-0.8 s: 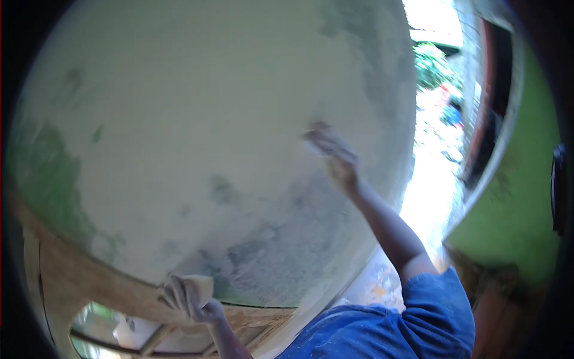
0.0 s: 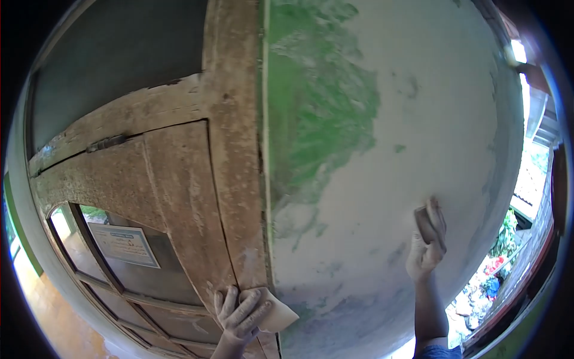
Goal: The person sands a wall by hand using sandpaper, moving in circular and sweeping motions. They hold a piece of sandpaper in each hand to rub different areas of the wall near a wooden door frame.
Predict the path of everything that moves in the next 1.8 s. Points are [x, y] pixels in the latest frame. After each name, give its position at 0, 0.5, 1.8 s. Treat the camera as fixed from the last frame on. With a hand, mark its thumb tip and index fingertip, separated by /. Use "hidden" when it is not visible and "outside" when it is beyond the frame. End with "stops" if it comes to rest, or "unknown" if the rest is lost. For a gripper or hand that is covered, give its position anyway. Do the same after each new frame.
folded gray sandpaper piece: [424, 225] [414, 228] [405, 18]
right hand: [420, 234]/[417, 214] [405, 229]/[411, 216] [408, 37]/[403, 25]

